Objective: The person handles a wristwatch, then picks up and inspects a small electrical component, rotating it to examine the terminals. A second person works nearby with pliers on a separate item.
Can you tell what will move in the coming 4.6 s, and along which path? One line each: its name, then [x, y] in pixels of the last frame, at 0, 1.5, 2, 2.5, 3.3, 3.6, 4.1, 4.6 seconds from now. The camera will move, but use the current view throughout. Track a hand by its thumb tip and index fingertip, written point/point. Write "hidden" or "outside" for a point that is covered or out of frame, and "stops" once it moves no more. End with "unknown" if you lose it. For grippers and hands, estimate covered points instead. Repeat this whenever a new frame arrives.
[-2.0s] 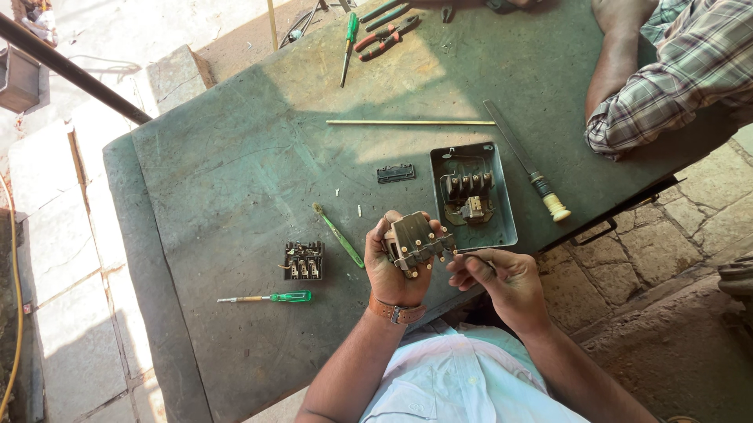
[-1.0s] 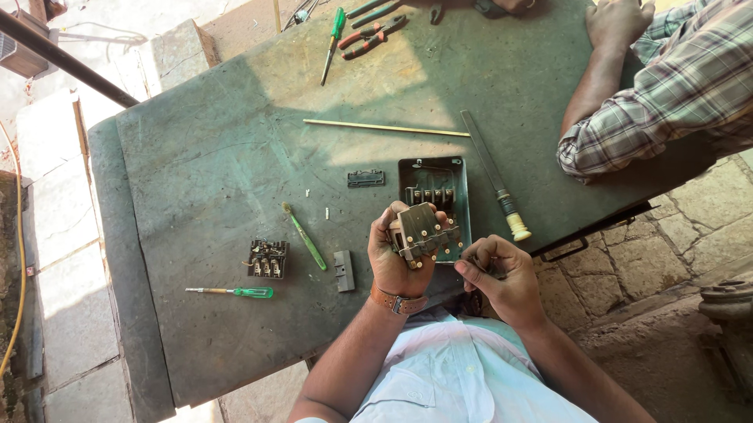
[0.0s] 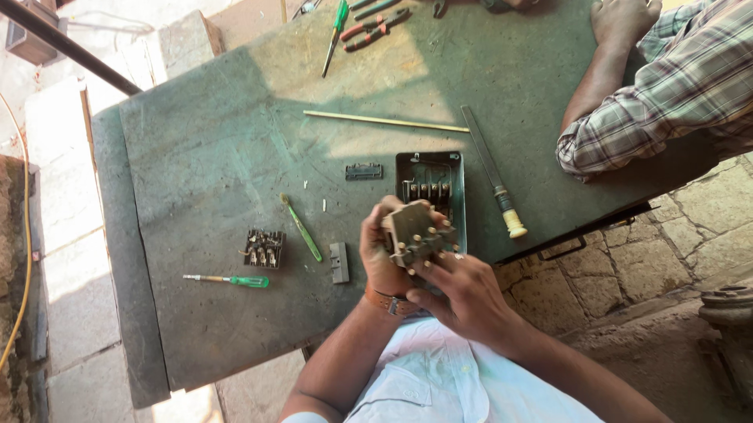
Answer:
brown contactor block with brass terminals: [416, 234] [402, 241] [420, 250] [415, 249] [402, 250] [395, 258] [369, 262] [375, 262]
left hand: [372, 207]/[396, 215] [366, 224]/[387, 198] [383, 225]/[405, 213] [377, 220]/[400, 220] [364, 222]/[391, 226] [357, 228]/[381, 233] [339, 233]/[359, 240] [343, 233]/[363, 241]
right hand: [409, 296]/[406, 261] [408, 305]/[410, 266] [418, 284]/[423, 269] [415, 291]/[420, 277] [397, 306]/[402, 278] [389, 296]/[391, 278] [519, 216]/[516, 214] [375, 299]/[377, 287]

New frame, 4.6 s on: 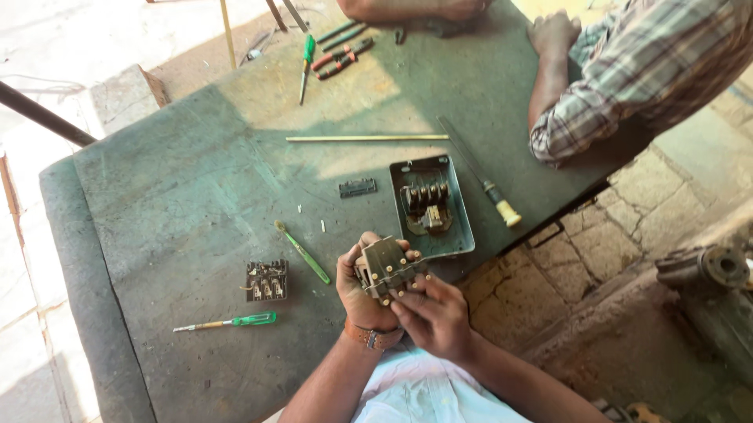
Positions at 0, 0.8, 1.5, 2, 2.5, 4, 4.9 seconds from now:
brown contactor block with brass terminals: [389, 269] [399, 257] [407, 255] [391, 252] [393, 250] [386, 262] [376, 260]
left hand: [351, 246]/[374, 249] [360, 235]/[386, 236] [366, 231]/[392, 236] [350, 229]/[372, 231] [344, 229]/[366, 231] [348, 238]/[368, 240] [345, 241]/[366, 243]
right hand: [396, 306]/[397, 293] [394, 317]/[396, 283] [401, 294]/[399, 280] [390, 316]/[386, 278] [387, 307]/[385, 274] [375, 319]/[389, 290] [373, 325]/[385, 295]

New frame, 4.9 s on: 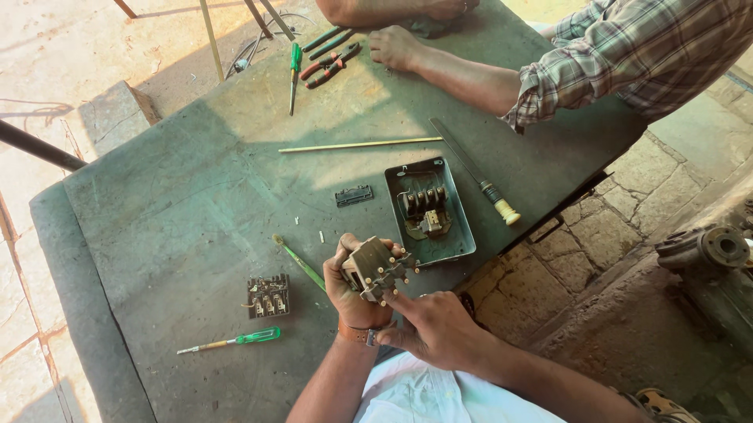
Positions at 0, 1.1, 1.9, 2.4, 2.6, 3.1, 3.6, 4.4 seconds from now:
brown contactor block with brass terminals: [376, 268] [381, 274] [385, 257] [398, 260] [414, 250] [410, 250] [374, 237] [377, 224]
left hand: [345, 251]/[366, 252] [341, 255]/[364, 253] [349, 243]/[369, 243] [362, 243]/[381, 242] [367, 236]/[388, 235] [364, 231]/[385, 229] [337, 228]/[358, 225] [340, 220]/[358, 223]
right hand: [378, 334]/[388, 302] [376, 336]/[389, 306] [392, 326]/[391, 285] [393, 325]/[398, 284] [396, 316]/[398, 268] [395, 313]/[394, 263] [388, 304]/[374, 251] [390, 283]/[371, 241]

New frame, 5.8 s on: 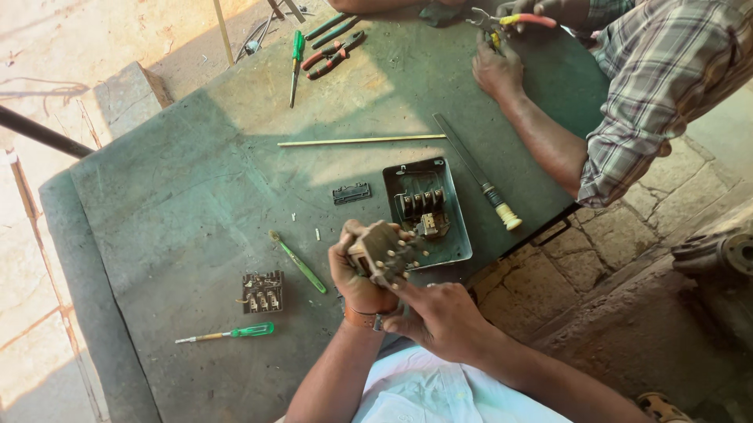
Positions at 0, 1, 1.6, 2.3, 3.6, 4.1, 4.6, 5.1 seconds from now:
brown contactor block with brass terminals: [385, 253] [379, 268] [394, 266] [452, 237] [453, 232] [459, 231] [456, 233] [450, 228]
left hand: [347, 238]/[369, 235] [335, 243]/[356, 243] [350, 242]/[370, 243] [409, 220]/[432, 219] [422, 210]/[436, 214] stops
right hand: [386, 321]/[389, 279] [365, 336]/[376, 295] [381, 332]/[389, 292] [463, 276]/[457, 259] [437, 282]/[446, 260] [435, 282]/[447, 258] [444, 289]/[452, 265] [444, 289]/[448, 256]

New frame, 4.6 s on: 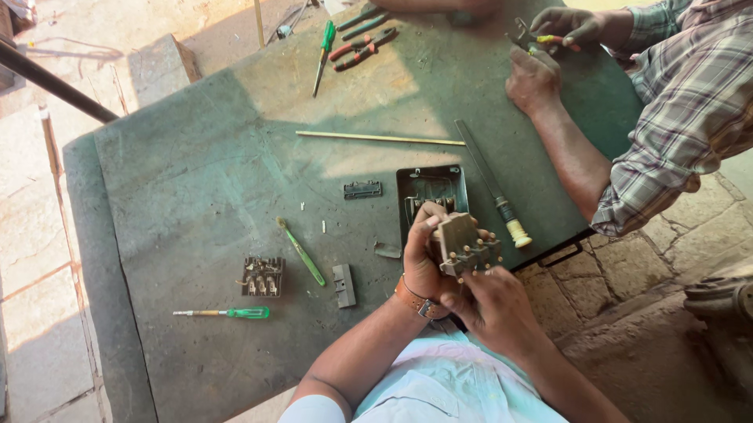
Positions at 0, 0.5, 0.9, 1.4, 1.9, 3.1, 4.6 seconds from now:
brown contactor block with brass terminals: [464, 244] [458, 239] [466, 251] [484, 250] [467, 257] [400, 266] [430, 245]
left hand: [434, 216]/[444, 218] [434, 217]/[443, 218] [429, 223]/[441, 225] [453, 228]/[464, 229] [431, 247]/[443, 242] [367, 245]/[377, 246] [384, 224]/[402, 225]
right hand: [443, 299]/[455, 276] [444, 299]/[452, 266] [444, 302]/[453, 272] [480, 311]/[480, 277] [474, 318]/[470, 285] [389, 322]/[399, 298] [421, 306]/[429, 277]

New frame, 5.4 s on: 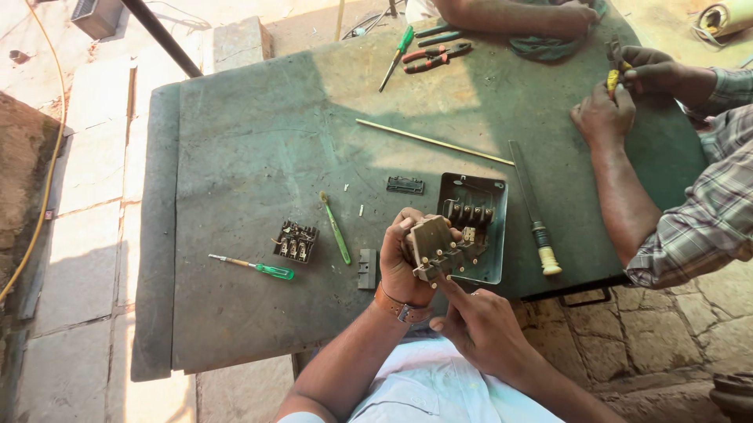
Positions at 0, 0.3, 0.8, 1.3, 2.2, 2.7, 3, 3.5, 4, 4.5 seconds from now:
brown contactor block with brass terminals: [435, 247] [428, 254] [408, 253] [392, 256] [422, 249] [424, 244] [455, 277] [455, 253] [444, 247] [462, 255]
small dark sandpaper strip: hidden hidden [500, 291] hidden hidden hidden hidden [457, 289] hidden hidden
left hand: [411, 222]/[426, 228] [398, 230]/[415, 236] [378, 225]/[397, 230] [359, 230]/[380, 231] [390, 224]/[404, 232] [390, 223]/[409, 226] [418, 246]/[433, 228] [416, 225]/[447, 225] [410, 226]/[433, 207] [429, 224]/[463, 229]
right hand: [432, 312]/[438, 277] [432, 290]/[430, 274] [465, 277]/[463, 255] unknown

